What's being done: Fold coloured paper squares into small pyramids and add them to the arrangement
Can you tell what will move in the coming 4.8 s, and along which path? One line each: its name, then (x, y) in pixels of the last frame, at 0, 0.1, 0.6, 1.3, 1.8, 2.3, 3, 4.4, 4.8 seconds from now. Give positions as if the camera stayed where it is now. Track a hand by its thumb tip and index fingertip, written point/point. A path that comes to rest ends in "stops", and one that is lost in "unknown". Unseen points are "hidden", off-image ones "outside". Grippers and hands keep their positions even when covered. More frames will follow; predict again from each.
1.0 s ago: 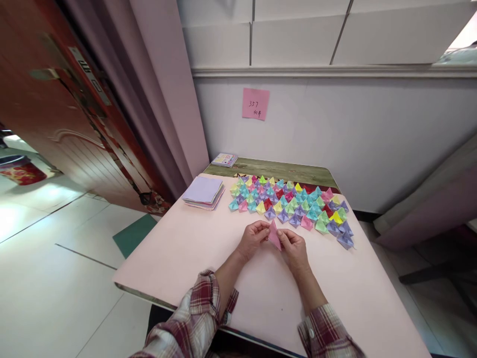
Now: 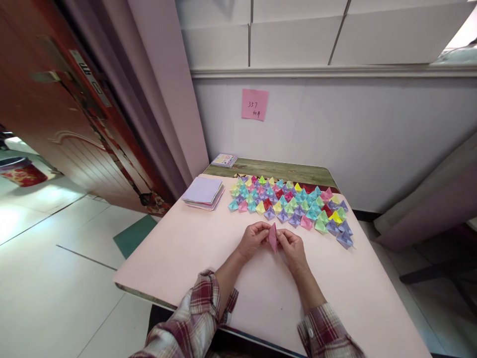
right hand: (277, 233)/(271, 235) (278, 232)/(271, 236) (278, 233)/(274, 237) (278, 236)/(274, 232) (283, 237)/(274, 236) (276, 233)/(276, 234) (278, 232)/(278, 231) (279, 231)/(278, 230) (279, 231)/(282, 222)

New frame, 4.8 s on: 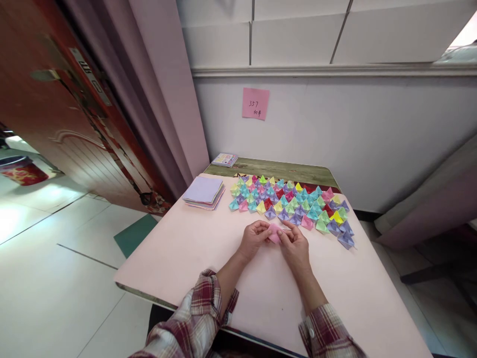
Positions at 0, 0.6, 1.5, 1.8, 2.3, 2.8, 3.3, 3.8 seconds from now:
right hand: (280, 231)/(283, 222) (280, 231)/(281, 231) (279, 231)/(277, 231) (280, 230)/(277, 229) (276, 233)/(275, 231) (274, 235)/(275, 240) stops

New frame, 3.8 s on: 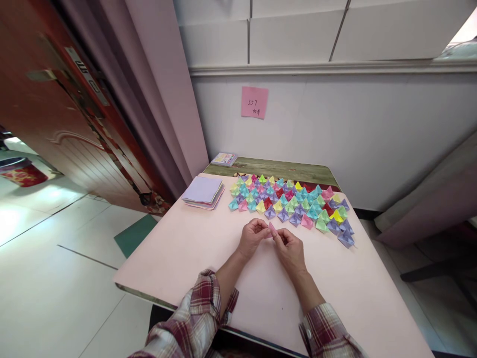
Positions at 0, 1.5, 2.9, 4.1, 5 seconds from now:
pink origami paper pyramid: (272, 231) (273, 233) (272, 231) (270, 238) (266, 239)
left hand: (272, 230)/(267, 229) (275, 232)/(274, 237) (270, 231)/(271, 235) (272, 233)/(269, 236) (257, 224)/(260, 225)
right hand: (274, 233)/(273, 239) (275, 232)/(273, 227) (273, 235)/(273, 227) (270, 236)/(268, 239) (285, 228)/(284, 228)

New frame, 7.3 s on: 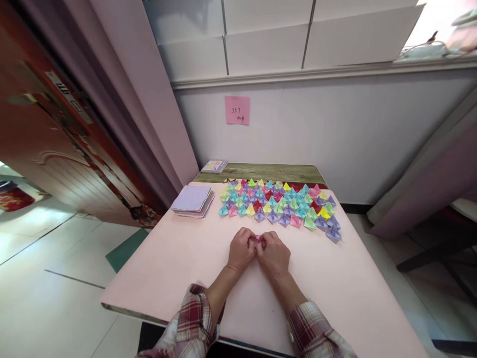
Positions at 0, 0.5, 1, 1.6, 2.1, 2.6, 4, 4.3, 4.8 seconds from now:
pink origami paper pyramid: (257, 240) (260, 239) (258, 238) (231, 221) (219, 219) (219, 209) (216, 206) stops
lavender paper square: (192, 198) (192, 198) (192, 198) (192, 198) (192, 198) (192, 198) (189, 198) (190, 197) (183, 191)
left hand: (250, 240)/(256, 241) (255, 240)/(258, 241) (254, 241)/(258, 243) (226, 224)/(228, 225) (213, 220)/(216, 223) (213, 205)/(214, 205) (198, 210)/(194, 208) (191, 206)/(192, 210) (182, 198)/(184, 199)
right hand: (262, 242)/(261, 243) (263, 241)/(260, 242) (265, 241)/(259, 240) (267, 234)/(269, 230) (264, 235)/(267, 232) (262, 237)/(265, 235) stops

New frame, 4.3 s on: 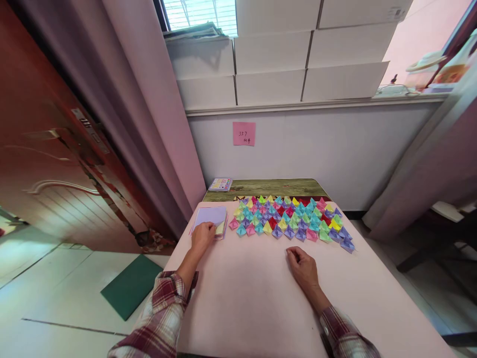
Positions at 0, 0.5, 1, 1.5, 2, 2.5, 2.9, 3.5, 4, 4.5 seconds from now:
lavender paper square: (210, 218) (205, 213) (271, 257) (272, 265) (272, 258) (272, 257) (270, 258) (281, 254) (269, 255) (270, 258)
left hand: (214, 227)/(215, 232) (208, 221)/(208, 221) (260, 279)/(267, 278) (258, 281)/(266, 272) (256, 264)/(255, 249) (264, 275)/(273, 269) (264, 277)/(272, 273) (286, 264)/(288, 272) (272, 254)/(267, 249) (281, 267)/(279, 261)
right hand: (289, 252)/(287, 253) (290, 251)/(288, 254) (290, 263)/(282, 242) (291, 281)/(283, 274) (288, 262)/(292, 250) (279, 262)/(288, 250) (280, 265)/(285, 258) (294, 256)/(295, 254) (287, 271)/(279, 256) (282, 264)/(284, 266)

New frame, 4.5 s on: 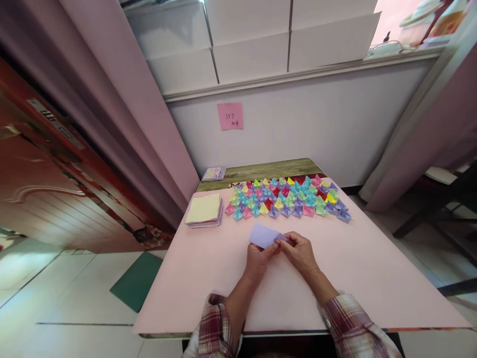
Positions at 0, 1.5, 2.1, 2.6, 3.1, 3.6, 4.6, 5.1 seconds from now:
lavender paper square: (265, 237) (269, 243) (273, 243) (276, 251) (276, 252) (281, 257) (278, 238) (272, 244)
left hand: (276, 243)/(275, 239) (265, 237)/(264, 236) (270, 243)/(275, 242) (274, 250)/(279, 248) (274, 249)/(279, 250) (281, 251)/(281, 255) (274, 227)/(275, 230) (272, 232)/(274, 229)
right hand: (278, 241)/(280, 243) (275, 247)/(275, 249) (285, 239)/(278, 243) (280, 240)/(281, 247) (280, 243)/(278, 245) (280, 249)/(279, 247) (282, 237)/(283, 239) (282, 242)/(271, 236)

